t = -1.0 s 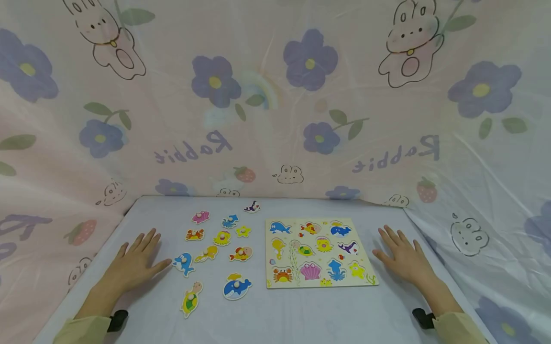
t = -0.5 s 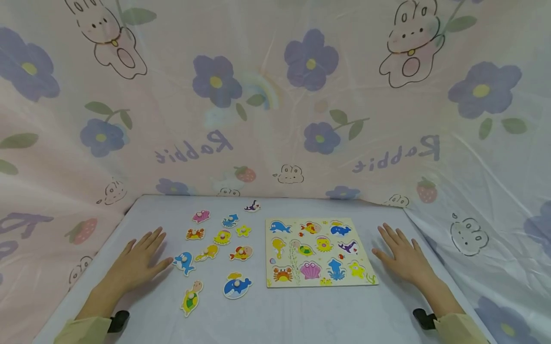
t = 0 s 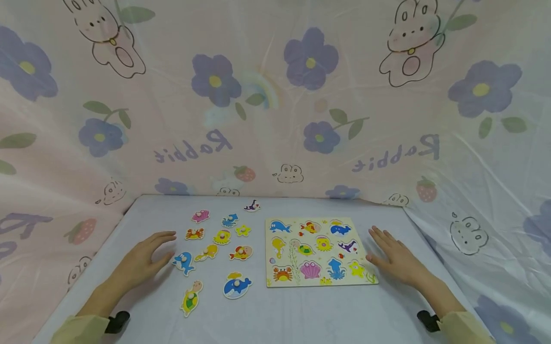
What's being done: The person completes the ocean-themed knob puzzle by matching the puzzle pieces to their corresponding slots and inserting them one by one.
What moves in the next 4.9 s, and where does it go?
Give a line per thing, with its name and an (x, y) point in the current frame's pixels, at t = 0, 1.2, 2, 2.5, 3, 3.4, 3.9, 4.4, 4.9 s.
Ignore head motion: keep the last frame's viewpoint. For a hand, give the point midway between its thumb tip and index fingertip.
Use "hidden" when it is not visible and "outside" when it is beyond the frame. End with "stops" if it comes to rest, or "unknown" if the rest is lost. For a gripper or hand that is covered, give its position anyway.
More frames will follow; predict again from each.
light blue dolphin puzzle piece: (182, 262) (185, 262) (187, 260) (206, 249) (226, 236) (245, 230) (266, 225) (277, 226) (280, 226)
left hand: (176, 248) (187, 264) (187, 260) (203, 249) (226, 238) (244, 232) (264, 226) (276, 225) (281, 225)
right hand: (371, 245) (363, 266) stops

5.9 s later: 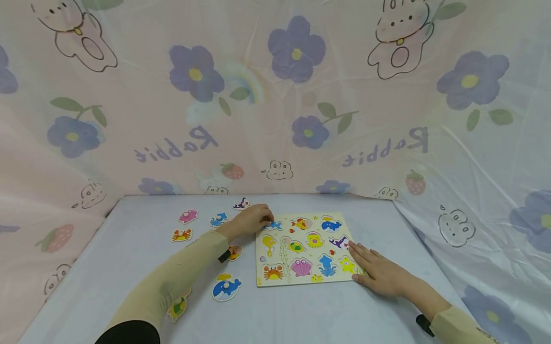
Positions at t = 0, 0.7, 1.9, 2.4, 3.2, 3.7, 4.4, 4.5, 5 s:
red and yellow fish puzzle piece: (234, 253) (234, 253) (234, 253) (234, 253) (231, 252) (231, 253) (234, 251) (235, 250) (247, 245)
left hand: (274, 224) (274, 224) (265, 219) (241, 226) (234, 255) (234, 256) (236, 254) (237, 253) (248, 245)

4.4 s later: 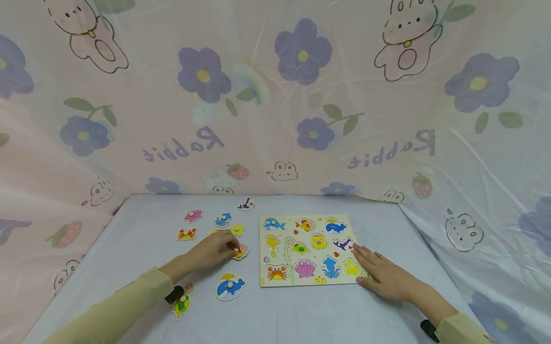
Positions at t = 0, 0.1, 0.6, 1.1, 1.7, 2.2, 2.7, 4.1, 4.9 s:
red and yellow fish puzzle piece: (238, 251) (239, 250) (251, 245) (266, 236) (283, 232) (294, 228) (305, 226) stops
left hand: (240, 254) (241, 253) (252, 246) (267, 237) (286, 233) (297, 228) (306, 226) (311, 226) (311, 225)

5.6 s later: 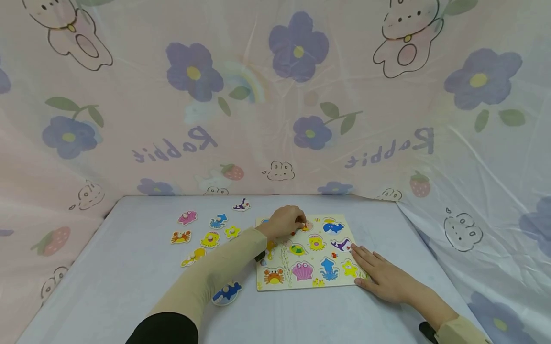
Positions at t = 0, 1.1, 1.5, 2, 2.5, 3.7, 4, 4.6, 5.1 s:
dark blue whale puzzle piece: (226, 292) (226, 292) (226, 292) (226, 292) (225, 293) (227, 292) (230, 287) (245, 264) (264, 248)
left hand: (308, 226) (300, 222) (275, 232) (239, 262) (228, 291) (229, 293) (232, 287) (246, 267) (265, 249)

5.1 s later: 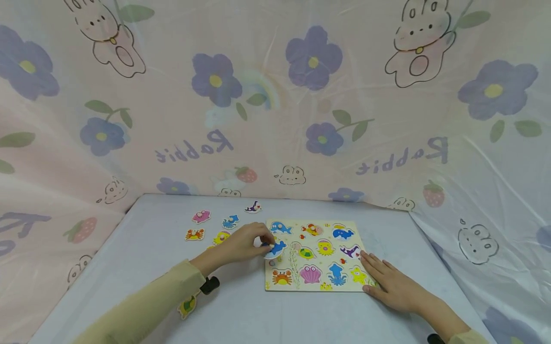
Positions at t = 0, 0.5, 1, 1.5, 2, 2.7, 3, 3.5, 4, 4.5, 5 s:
dark blue whale puzzle piece: (274, 248) (295, 242) (312, 234) (324, 232) (334, 233) (342, 233) stops
left hand: (274, 249) (297, 242) (314, 235) (326, 233) (337, 233) (346, 232) stops

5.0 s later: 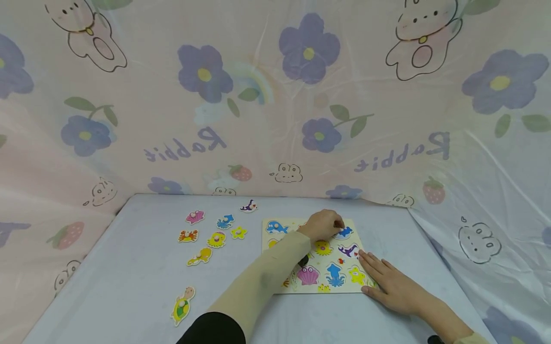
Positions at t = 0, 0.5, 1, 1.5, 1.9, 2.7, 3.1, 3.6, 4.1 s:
left hand: (347, 231) (347, 231) (347, 232) (343, 230) (338, 228) (282, 241) (238, 233) (202, 248) (198, 259)

